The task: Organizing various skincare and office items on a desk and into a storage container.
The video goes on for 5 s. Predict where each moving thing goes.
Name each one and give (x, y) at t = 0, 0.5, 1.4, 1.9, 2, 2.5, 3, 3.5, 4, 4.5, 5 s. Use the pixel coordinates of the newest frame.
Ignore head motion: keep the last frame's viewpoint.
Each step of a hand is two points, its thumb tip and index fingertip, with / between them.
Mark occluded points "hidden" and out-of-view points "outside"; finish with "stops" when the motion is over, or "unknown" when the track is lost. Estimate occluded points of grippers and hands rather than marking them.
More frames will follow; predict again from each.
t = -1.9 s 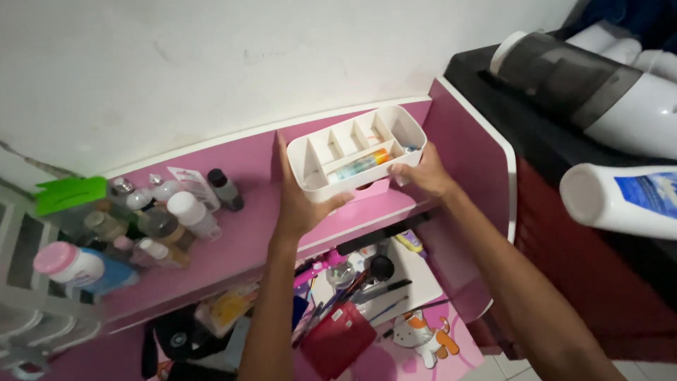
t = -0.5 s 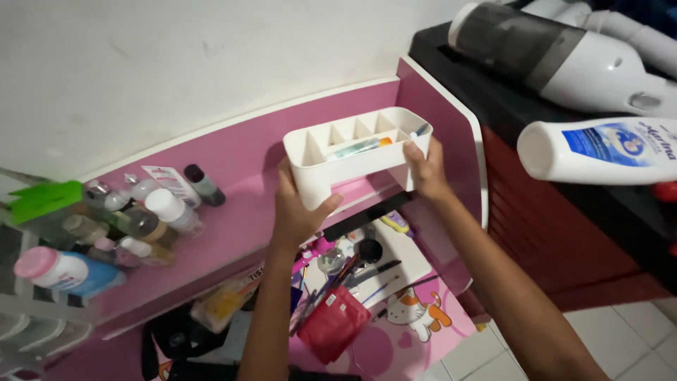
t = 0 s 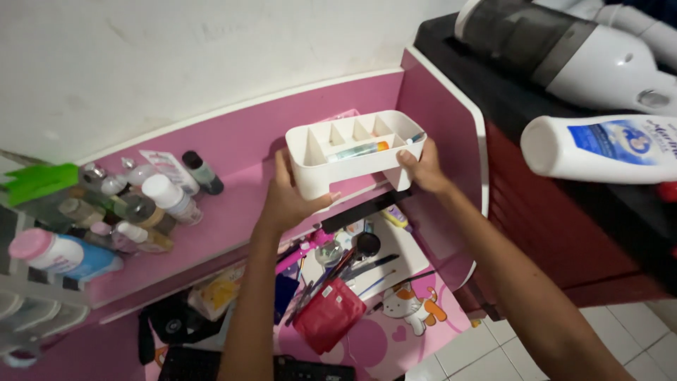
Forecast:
white compartment organizer: (355, 150) (362, 140) (317, 148) (327, 157) (334, 159) (334, 149) (332, 137) (337, 143) stops
small pink drawer: (345, 115) (349, 142) (356, 189) (366, 199) (362, 196) (353, 181) (349, 164) (354, 169) stops
short dark pen: (377, 282) (377, 282) (377, 282) (377, 282) (377, 282) hidden hidden hidden hidden hidden (395, 252)
left hand: (335, 195)/(296, 147) (342, 187)/(305, 137) (321, 178)/(273, 144) (327, 184)/(290, 152) (330, 190)/(287, 151) (319, 179)/(279, 139) (330, 179)/(274, 139) (331, 206)/(297, 187) (368, 278)/(366, 260) (363, 268)/(365, 260) (380, 263)/(379, 257)
right hand: (402, 153)/(397, 140) (454, 109)/(408, 102) (350, 221)/(371, 190) (354, 234)/(386, 214) (347, 233)/(381, 211) (352, 199)/(400, 152) (347, 172)/(387, 128) (365, 199)/(405, 168) (392, 273)/(389, 256) (384, 268)/(382, 257) (393, 260)/(393, 240)

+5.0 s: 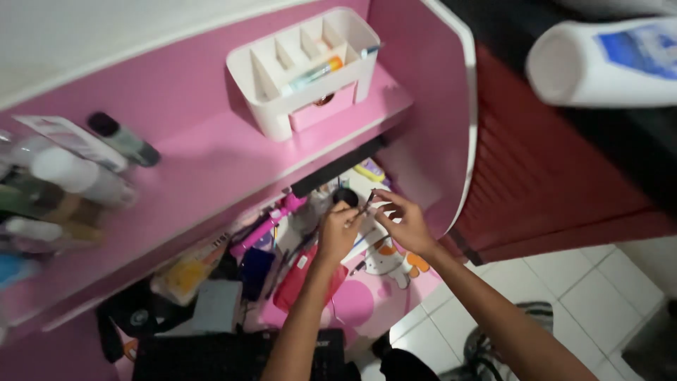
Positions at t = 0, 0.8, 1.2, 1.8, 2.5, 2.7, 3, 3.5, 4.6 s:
long black pencil: (360, 213) (354, 174) (330, 81) (324, 20) (351, 7) (351, 8) outside outside outside
short dark pen: (379, 201) (424, 160) (432, 61) (400, 11) (383, 29) (376, 19) (367, 5) outside outside
left hand: (363, 215)/(361, 209) (344, 194)/(363, 152) (332, 86)/(345, 55) (333, 28)/(340, 19) (373, 55)/(365, 47) (372, 47)/(361, 48) (345, 6)/(344, 5) outside outside
right hand: (377, 211)/(375, 189) (422, 162)/(417, 161) (444, 81)/(450, 62) (395, 18)/(400, 17) (378, 36)/(379, 21) (365, 25)/(370, 31) outside/(369, 6) outside (389, 31)/(387, 21)

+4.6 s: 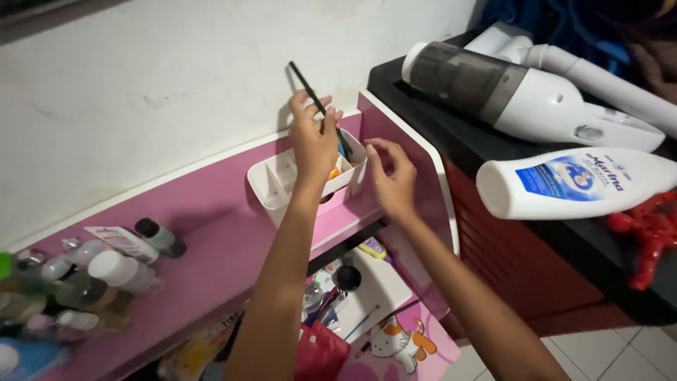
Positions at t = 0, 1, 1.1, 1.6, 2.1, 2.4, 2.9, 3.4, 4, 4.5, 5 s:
long black pencil: (319, 106) (333, 115) stops
thin blue-handled brush: (361, 323) (361, 323) (361, 323) (361, 323) (376, 298) (391, 274) (396, 185) (368, 119) (346, 120) stops
left hand: (331, 108)/(305, 86) (347, 215)/(345, 214) (350, 235)/(347, 234) (371, 316)/(363, 310) (365, 310)/(365, 305) (385, 284)/(386, 274) (364, 218)/(359, 207) (319, 199)/(305, 178) (322, 198)/(308, 176) (329, 207)/(319, 183) (393, 306)/(390, 299)
right hand: (371, 148)/(370, 141) (382, 214)/(385, 209) (381, 228)/(384, 223) (386, 312)/(386, 295) (398, 312)/(401, 309) (390, 285)/(384, 280) (396, 189)/(398, 181) (363, 123)/(369, 114) (347, 126)/(357, 123) (396, 187)/(404, 172) (419, 318)/(415, 297)

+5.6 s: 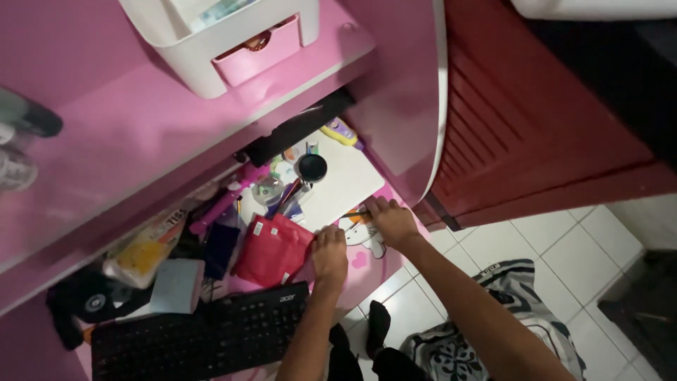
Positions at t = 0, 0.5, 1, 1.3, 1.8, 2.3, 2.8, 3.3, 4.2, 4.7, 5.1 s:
thin dark makeup pencil: (358, 214) (372, 235) (352, 219) (284, 196) (258, 160) outside outside outside stops
small black and silver makeup tool: hidden (327, 223) (282, 189) (225, 160) (173, 127) outside outside outside outside outside hidden
left hand: (339, 245)/(339, 232) (335, 244)/(331, 234) (292, 216)/(297, 202) (240, 194)/(243, 175) (218, 165)/(207, 125) outside outside outside outside outside (303, 140)/(295, 130)
right hand: (385, 231)/(371, 203) (379, 250)/(385, 228) (357, 207)/(349, 184) (317, 177)/(303, 157) (288, 140)/(289, 125) outside outside outside outside outside (322, 120)/(324, 113)

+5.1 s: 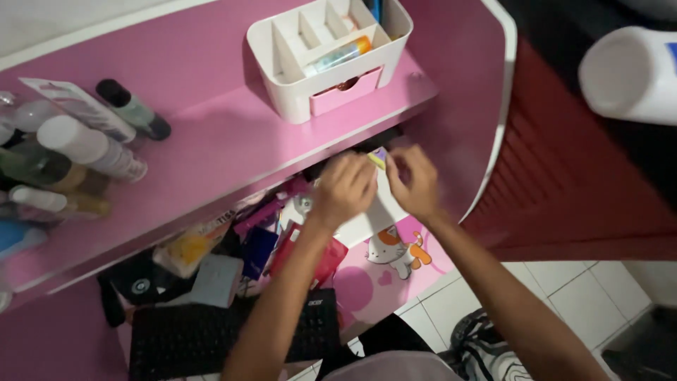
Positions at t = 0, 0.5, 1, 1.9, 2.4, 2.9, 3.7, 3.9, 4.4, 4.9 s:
purple pen: hidden hidden (315, 216) (356, 191) (428, 87) outside outside hidden hidden hidden
red pouch: (310, 254) (291, 259) (282, 263) stops
left hand: (374, 174)/(369, 165) (305, 225)/(307, 212) (309, 231)/(297, 218) (346, 188)/(341, 176) (406, 108)/(406, 90) (358, 41)/(346, 26) (366, 143)/(360, 129) (363, 191)/(359, 186) (297, 223)/(293, 213) (298, 222)/(288, 211)
right hand: (391, 159)/(393, 153) (346, 222)/(331, 208) (331, 222)/(320, 205) (366, 194)/(368, 186) (397, 123)/(396, 109) outside (402, 77)/(440, 39) (372, 149)/(387, 139) (330, 215)/(321, 199) (321, 213)/(319, 203)

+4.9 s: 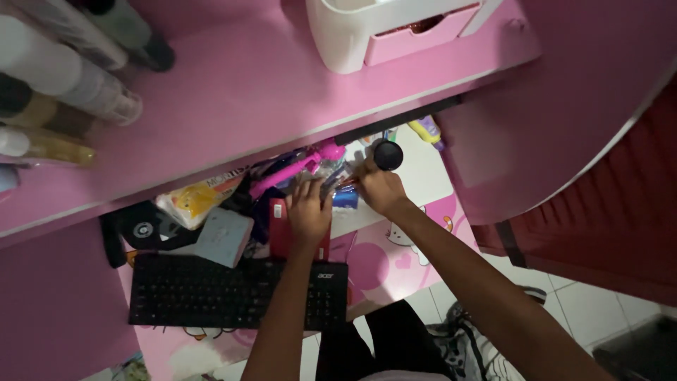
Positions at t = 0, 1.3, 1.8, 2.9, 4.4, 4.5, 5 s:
red pen with dark cap: (347, 182) (452, 203) (517, 118) outside outside stops
black eyeliner pen: (333, 180) (437, 177) (451, 104) outside outside outside outside
left hand: (331, 192)/(322, 177) (456, 214)/(448, 210) (481, 145)/(473, 107) (651, 18)/outside outside outside outside
right hand: (358, 187)/(357, 174) (444, 233)/(446, 230) (548, 150)/(532, 131) outside outside outside outside

